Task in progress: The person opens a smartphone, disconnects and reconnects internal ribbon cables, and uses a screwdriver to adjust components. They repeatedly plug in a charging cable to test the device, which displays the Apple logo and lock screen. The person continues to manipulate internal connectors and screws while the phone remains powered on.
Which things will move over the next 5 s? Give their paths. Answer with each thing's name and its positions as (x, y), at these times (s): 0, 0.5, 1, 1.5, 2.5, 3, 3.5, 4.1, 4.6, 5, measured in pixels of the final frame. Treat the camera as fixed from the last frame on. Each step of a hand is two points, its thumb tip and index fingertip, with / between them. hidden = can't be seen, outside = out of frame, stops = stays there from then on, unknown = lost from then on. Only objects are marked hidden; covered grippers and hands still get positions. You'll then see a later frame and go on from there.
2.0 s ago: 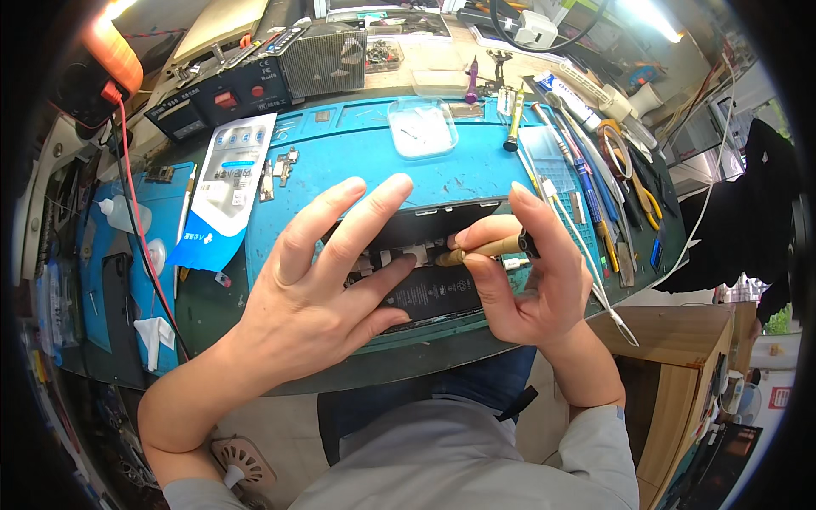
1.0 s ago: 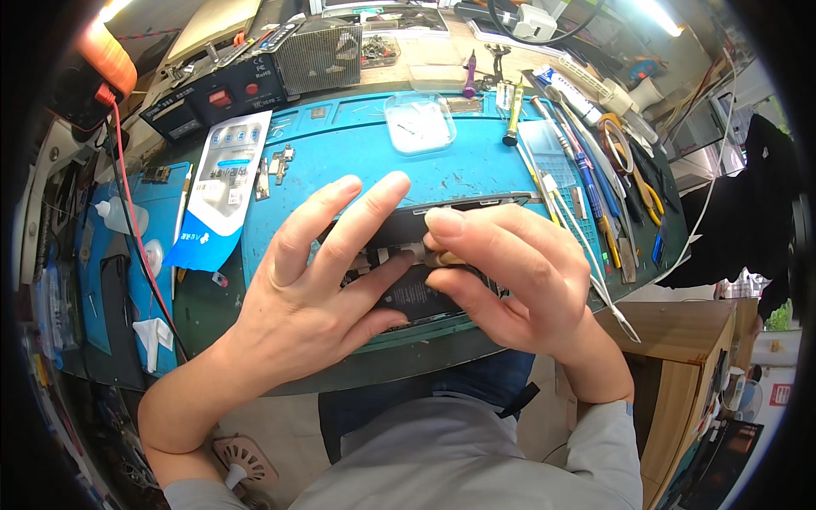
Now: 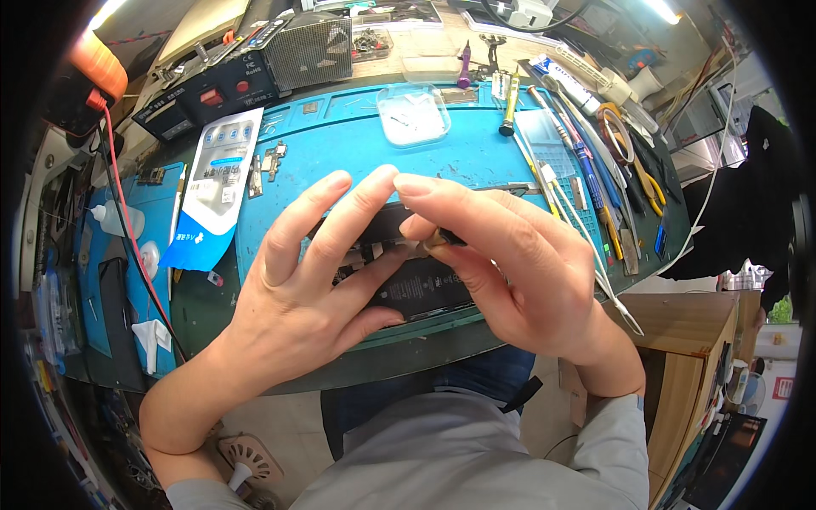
gold precision screwdriver: (439, 237) (443, 231) (445, 234) (448, 233) (444, 233) (445, 228) (446, 229) (592, 160) (484, 90) (461, 75)
opened black smartphone: (411, 265) (412, 264) (410, 264) (411, 264) (411, 265) (411, 264) (412, 264) (431, 263) stops
right hand: (444, 242)/(407, 187) (428, 245)/(413, 180) (435, 244)/(422, 183) (439, 243)/(427, 179) (436, 242)/(421, 178) (439, 238)/(426, 172) (434, 243)/(418, 176) (590, 157)/(636, 70) (491, 99)/(492, 49) (470, 77)/(470, 41)

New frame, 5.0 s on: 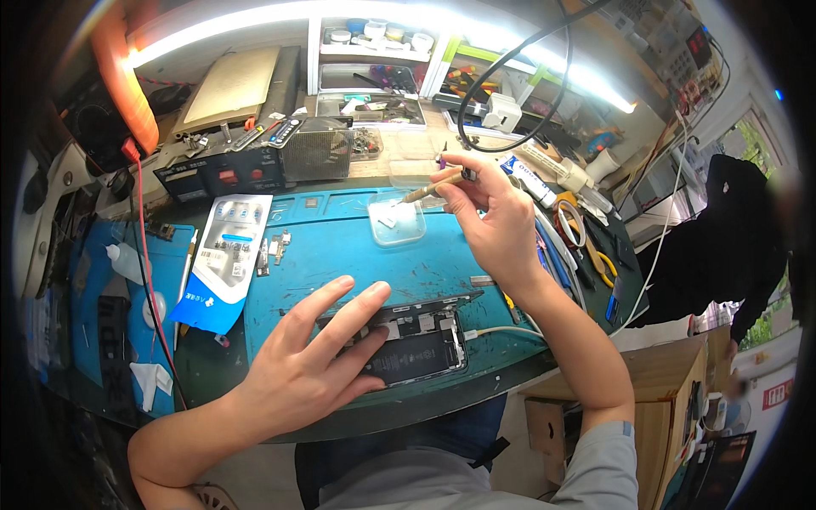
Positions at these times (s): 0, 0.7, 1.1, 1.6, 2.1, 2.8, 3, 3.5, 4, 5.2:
gold precision screwdriver: (436, 186) (501, 242) (459, 332) (450, 335) (449, 337) (451, 336) (443, 334) (409, 325) (417, 328) (418, 330)
opened black smartphone: (405, 340) (401, 338) (397, 337) (397, 337) (396, 336) (396, 336) (394, 339) (387, 336) stops
left hand: (367, 386)/(376, 341) (360, 360)/(370, 340) (374, 369)/(370, 347) (368, 361)/(363, 349) unknown
right hand: (443, 188)/(446, 156) (517, 243)/(541, 188) (476, 333)/(507, 281) (459, 335)/(485, 288) (457, 336)/(480, 289) (458, 335)/(480, 290) (447, 333)/(457, 294) (421, 318)/(408, 283) (429, 321)/(422, 282) (432, 322)/(410, 282)

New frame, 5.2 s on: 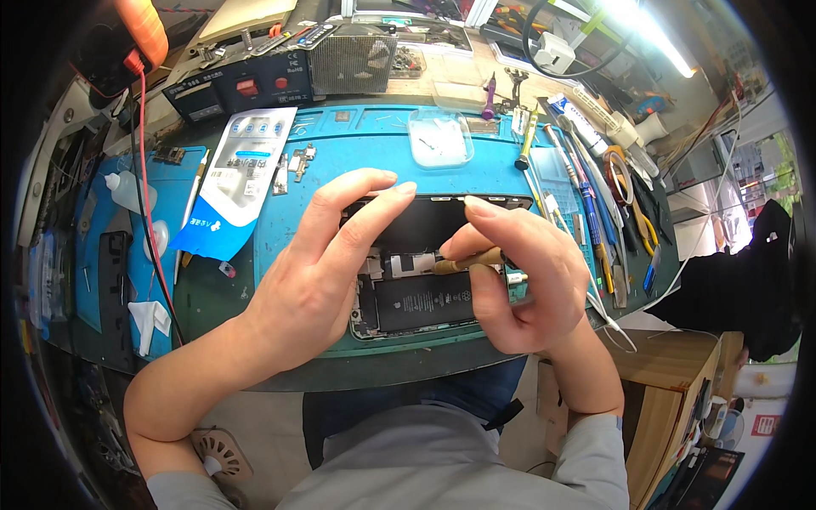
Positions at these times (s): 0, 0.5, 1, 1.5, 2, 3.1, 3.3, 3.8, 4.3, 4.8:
gold precision screwdriver: (465, 263) (452, 264) (450, 258) (448, 258) (444, 255) (456, 244) (584, 159) (504, 120) (488, 125) (531, 127)
right hand: (479, 257)/(465, 199) (458, 267)/(429, 221) (447, 267)/(425, 205) (440, 270)/(419, 212) (446, 266)/(424, 201) (449, 262)/(436, 177) (579, 152)/(604, 75) (516, 116)/(521, 78) (498, 126)/(502, 85) (545, 126)/(561, 79)

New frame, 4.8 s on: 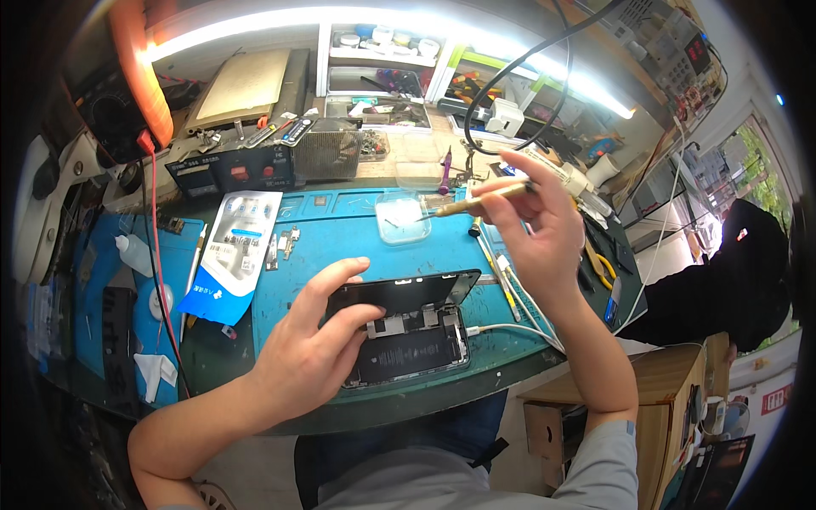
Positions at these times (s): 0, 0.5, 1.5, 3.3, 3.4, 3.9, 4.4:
gold precision screwdriver: (474, 203) (454, 312) (445, 311) (433, 310) (424, 308) (431, 289) (430, 289)
left hand: (357, 337)/(372, 314) (370, 344)/(364, 323) (364, 339)/(361, 329) (345, 319)/(367, 306) stops
right hand: (485, 200)/(498, 156) (460, 312)/(489, 256) (449, 307)/(474, 252) (432, 309)/(421, 261) (428, 309)/(409, 258) (420, 303)/(405, 238) (420, 305)/(402, 235)

